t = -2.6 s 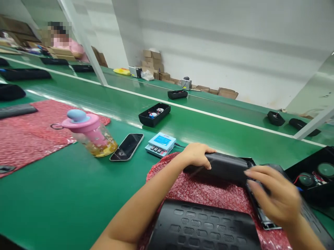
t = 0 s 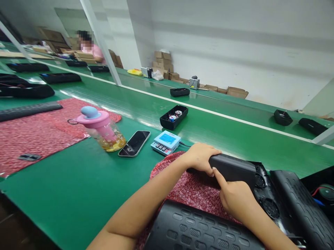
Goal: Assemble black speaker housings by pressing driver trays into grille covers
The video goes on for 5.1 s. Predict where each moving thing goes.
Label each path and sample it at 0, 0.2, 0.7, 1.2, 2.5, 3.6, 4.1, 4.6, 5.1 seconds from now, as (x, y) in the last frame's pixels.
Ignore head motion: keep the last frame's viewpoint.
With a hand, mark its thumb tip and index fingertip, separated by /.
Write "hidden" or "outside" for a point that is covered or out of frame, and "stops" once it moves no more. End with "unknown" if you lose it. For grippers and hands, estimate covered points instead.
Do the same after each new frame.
black speaker housing: (225, 170) (226, 170) (225, 170) (225, 169) (222, 168) (236, 131) (262, 141) stops
black speaker housing: (201, 229) (201, 229) (201, 229) (201, 229) (201, 229) hidden (226, 213) (223, 207) (220, 204)
right hand: (224, 190)/(214, 170) (224, 189)/(213, 171) (225, 187)/(214, 170) (226, 188)/(214, 170) (230, 183)/(224, 169) (227, 140)/(229, 130) outside/(232, 210) (235, 232)/(222, 215) (226, 234)/(211, 214)

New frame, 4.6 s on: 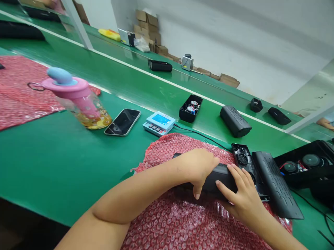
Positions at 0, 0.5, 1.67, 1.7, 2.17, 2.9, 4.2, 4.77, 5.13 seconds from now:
black speaker housing: (213, 179) (212, 177) (205, 184) (204, 185) (199, 183) (197, 181) (197, 181) (194, 182) (192, 181)
right hand: (223, 195)/(215, 183) (216, 197)/(206, 183) (200, 201)/(198, 181) (200, 201)/(198, 181) (199, 201)/(201, 178) (200, 199)/(201, 178) (201, 198)/(202, 177) (208, 196)/(206, 181) (211, 192)/(209, 185)

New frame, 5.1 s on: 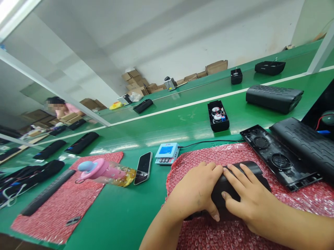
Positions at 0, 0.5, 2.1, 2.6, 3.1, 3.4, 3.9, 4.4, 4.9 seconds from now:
black speaker housing: (224, 186) (224, 186) (203, 113) (210, 113) stops
black tray with two speaker drivers: (218, 115) (218, 115) (218, 115) (228, 113) (233, 123) (219, 189) (212, 204) stops
right hand: (228, 205)/(224, 196) (234, 203)/(231, 198) (188, 126)/(187, 120) (231, 104)/(234, 104) (241, 123)/(241, 127) (226, 187)/(222, 184) (221, 215)/(221, 209) (219, 224)/(215, 228) (218, 226)/(221, 233)

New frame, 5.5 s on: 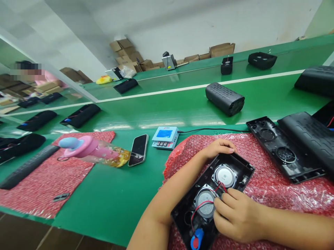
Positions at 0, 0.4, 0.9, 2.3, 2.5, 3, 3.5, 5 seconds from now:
black tray with two speaker drivers: (215, 193) (215, 192) (215, 191) (215, 195) (231, 184) (238, 175) (240, 173) (250, 176)
left hand: (236, 153)/(236, 154) (236, 153)/(236, 154) (236, 152)/(236, 154) (236, 153)/(238, 153) (229, 155)/(234, 144) (236, 195)/(234, 187) (229, 188)/(218, 167) (228, 180)/(207, 161)
right hand: (219, 221)/(217, 218) (219, 220)/(215, 220) (223, 217)/(217, 214) (218, 224)/(227, 220) (221, 214)/(231, 204) (257, 187)/(245, 160) (263, 188)/(255, 154) (271, 168)/(262, 162)

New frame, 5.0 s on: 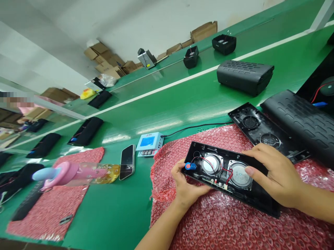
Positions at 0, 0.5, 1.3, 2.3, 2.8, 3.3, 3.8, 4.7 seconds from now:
black tray with two speaker drivers: (230, 175) (231, 176) (231, 175) (231, 174) (231, 179) (207, 179) (219, 201) (219, 198)
black speaker grille cover: (264, 132) (264, 132) (264, 132) (264, 132) (259, 132) (254, 174) (232, 173) (228, 179)
left hand: (211, 181)/(186, 166) (211, 181)/(186, 165) (210, 182)/(186, 165) (208, 182)/(193, 159) (210, 185)/(196, 157) (210, 192)/(198, 166) (202, 186)/(186, 155) (198, 186)/(187, 152)
right hand: (246, 166)/(241, 158) (247, 167)/(242, 158) (246, 168)/(242, 159) (250, 151)/(252, 154) (257, 141)/(262, 142) (268, 169)/(263, 172) (251, 176)/(236, 150) (240, 195)/(219, 166)

